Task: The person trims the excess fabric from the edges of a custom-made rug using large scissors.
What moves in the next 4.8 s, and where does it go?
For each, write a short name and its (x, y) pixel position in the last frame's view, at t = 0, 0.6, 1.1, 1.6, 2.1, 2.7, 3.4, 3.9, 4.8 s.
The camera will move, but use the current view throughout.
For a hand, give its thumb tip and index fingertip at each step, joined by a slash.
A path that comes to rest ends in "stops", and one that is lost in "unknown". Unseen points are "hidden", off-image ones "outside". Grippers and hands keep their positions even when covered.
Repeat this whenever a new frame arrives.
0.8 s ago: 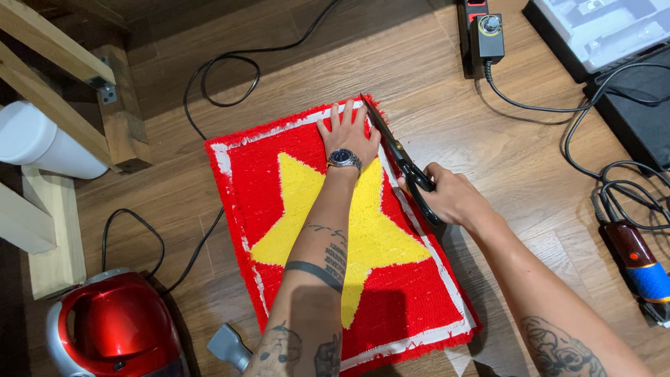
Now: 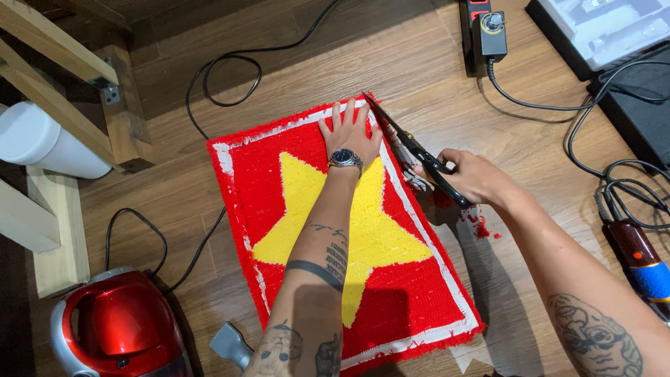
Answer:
large black-handled scissors: (419, 153) (429, 151) (431, 175) (429, 188) (423, 201) (428, 195) (426, 193) (424, 192) (431, 185)
left hand: (377, 129)/(364, 104) (376, 127)/(364, 101) (371, 128)/(362, 99) (377, 130)/(374, 104) (373, 133)/(364, 102) (378, 129)/(380, 118) (364, 118)/(361, 118) (363, 110)/(360, 112) (358, 111)/(358, 106)
right hand: (419, 170)/(441, 172) (431, 169)/(446, 183) (442, 211)/(461, 198) (441, 225)/(460, 209) (440, 236)/(460, 220) (442, 236)/(455, 222) (445, 231)/(462, 211) (442, 229)/(460, 210) (448, 223)/(467, 205)

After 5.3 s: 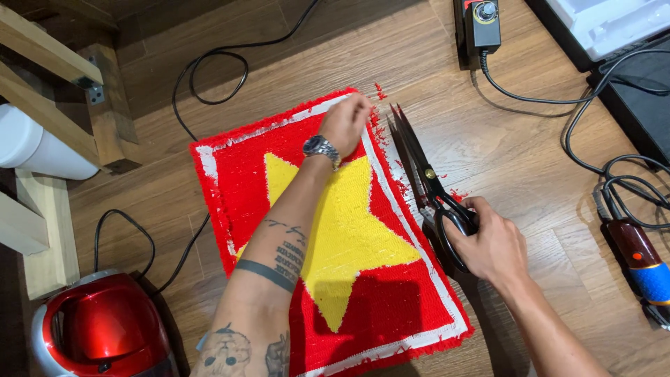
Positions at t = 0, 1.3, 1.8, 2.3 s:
large black-handled scissors: (431, 180) (420, 177) (417, 178) (414, 177)
left hand: (367, 109)/(367, 111) (353, 98)/(350, 100) (351, 106)/(357, 94) (357, 104)/(357, 103)
right hand: (447, 221)/(467, 202) (437, 214)/(455, 197) stops

